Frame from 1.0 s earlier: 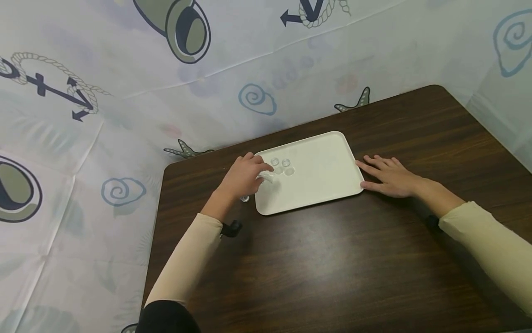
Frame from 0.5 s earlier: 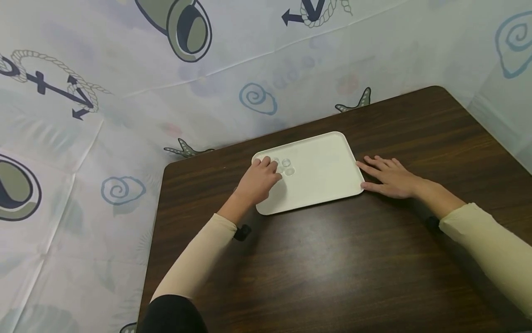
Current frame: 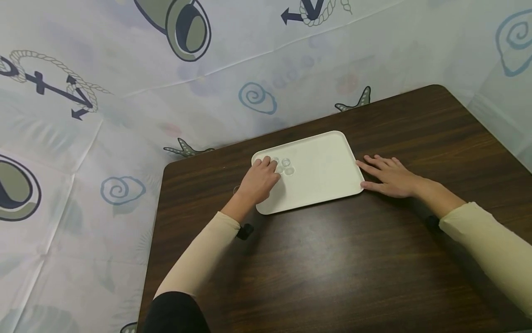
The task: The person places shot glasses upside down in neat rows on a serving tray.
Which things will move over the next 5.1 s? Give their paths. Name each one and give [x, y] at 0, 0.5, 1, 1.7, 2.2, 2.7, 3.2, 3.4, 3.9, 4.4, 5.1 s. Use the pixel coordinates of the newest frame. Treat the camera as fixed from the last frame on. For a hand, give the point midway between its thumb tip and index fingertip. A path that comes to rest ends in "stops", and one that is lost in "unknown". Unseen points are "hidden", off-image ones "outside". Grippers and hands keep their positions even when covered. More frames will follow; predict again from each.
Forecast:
clear shot glass: [242, 194] [242, 194] [242, 194] [242, 194] [242, 194] [240, 194] [240, 193] [239, 193] [228, 191] [230, 173] [270, 173]
left hand: [263, 180] [264, 180] [268, 178] [225, 170] [227, 192] [233, 194] [233, 193] [233, 194] [223, 191] [226, 174] [267, 174]

